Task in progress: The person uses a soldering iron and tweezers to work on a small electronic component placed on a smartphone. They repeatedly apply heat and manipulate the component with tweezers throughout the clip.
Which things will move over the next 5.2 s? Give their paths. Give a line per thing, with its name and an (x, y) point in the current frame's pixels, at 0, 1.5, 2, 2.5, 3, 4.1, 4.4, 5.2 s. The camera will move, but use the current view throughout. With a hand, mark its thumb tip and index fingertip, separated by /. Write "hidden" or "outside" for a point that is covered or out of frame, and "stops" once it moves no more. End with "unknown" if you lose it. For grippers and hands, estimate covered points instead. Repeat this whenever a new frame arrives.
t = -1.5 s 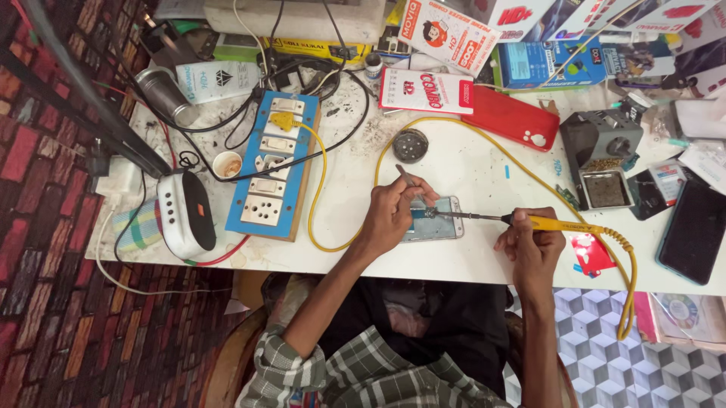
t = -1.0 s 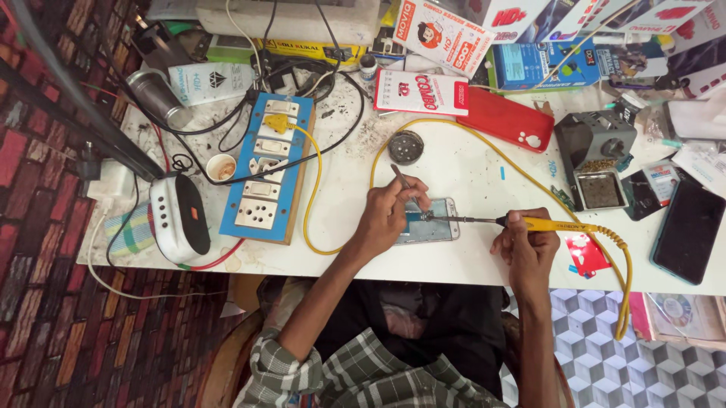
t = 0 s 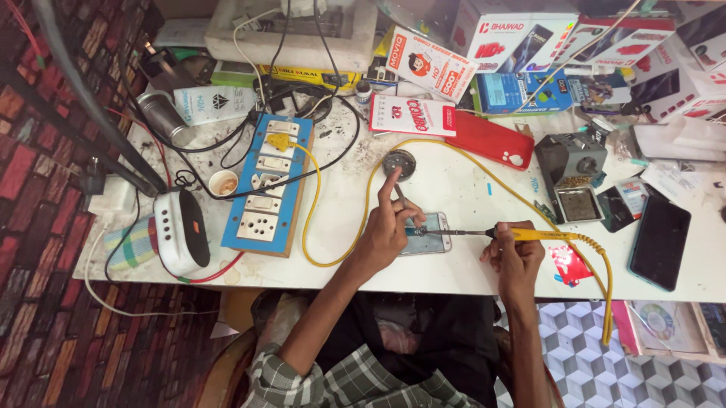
right hand: (504, 224)/(499, 231) (509, 218)/(502, 225) (512, 218)/(502, 226) (513, 219)/(504, 226) (508, 218)/(500, 224) (526, 218)/(514, 231) stops

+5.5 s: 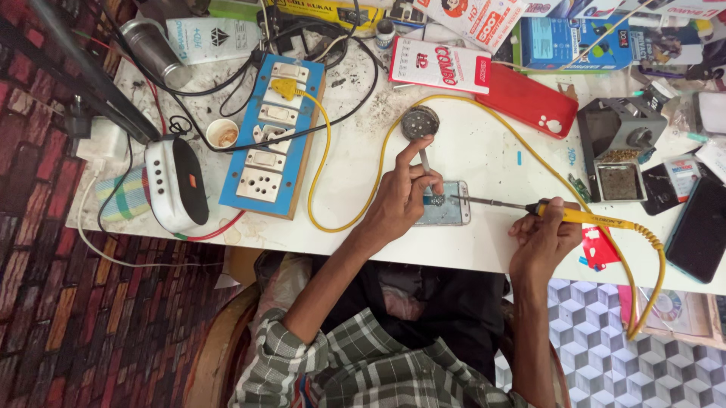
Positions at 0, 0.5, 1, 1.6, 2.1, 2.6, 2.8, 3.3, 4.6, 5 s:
yellow soldering iron: (555, 212) (552, 211) (546, 209) (541, 207) (538, 208) (538, 208) (541, 207) (542, 208) (536, 207) (535, 206)
right hand: (562, 198)/(546, 213) (557, 197)/(543, 214) (555, 195)/(538, 206) (547, 194)/(532, 202) (545, 195)/(531, 202) (544, 194)/(531, 202) (549, 195)/(533, 203) (549, 195)/(534, 203) (542, 194)/(530, 202) (541, 195)/(528, 202)

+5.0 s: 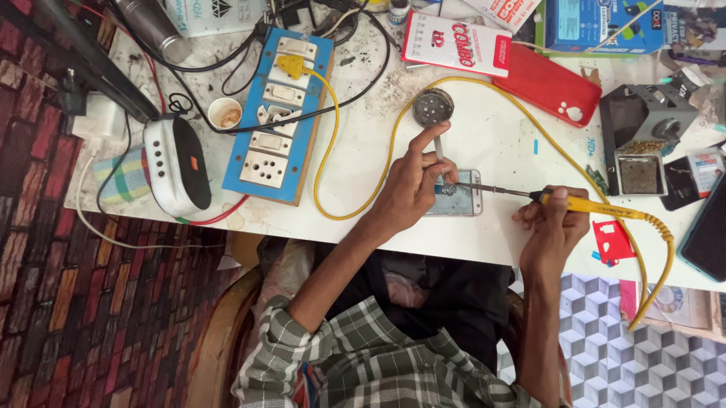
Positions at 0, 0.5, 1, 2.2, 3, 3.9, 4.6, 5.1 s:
yellow soldering iron: (557, 199) (583, 203) (589, 205) (577, 208) (575, 210) (568, 207) stops
left hand: (443, 165)/(445, 122) (443, 163)/(445, 121) (444, 167)/(446, 119) (446, 169)/(447, 120) (447, 170)/(452, 123) (445, 173)/(460, 128) stops
right hand: (564, 189)/(549, 195) (601, 196)/(584, 196) (607, 197)/(583, 198) (583, 192)/(567, 205) (585, 192)/(567, 209) (579, 190)/(562, 204) stops

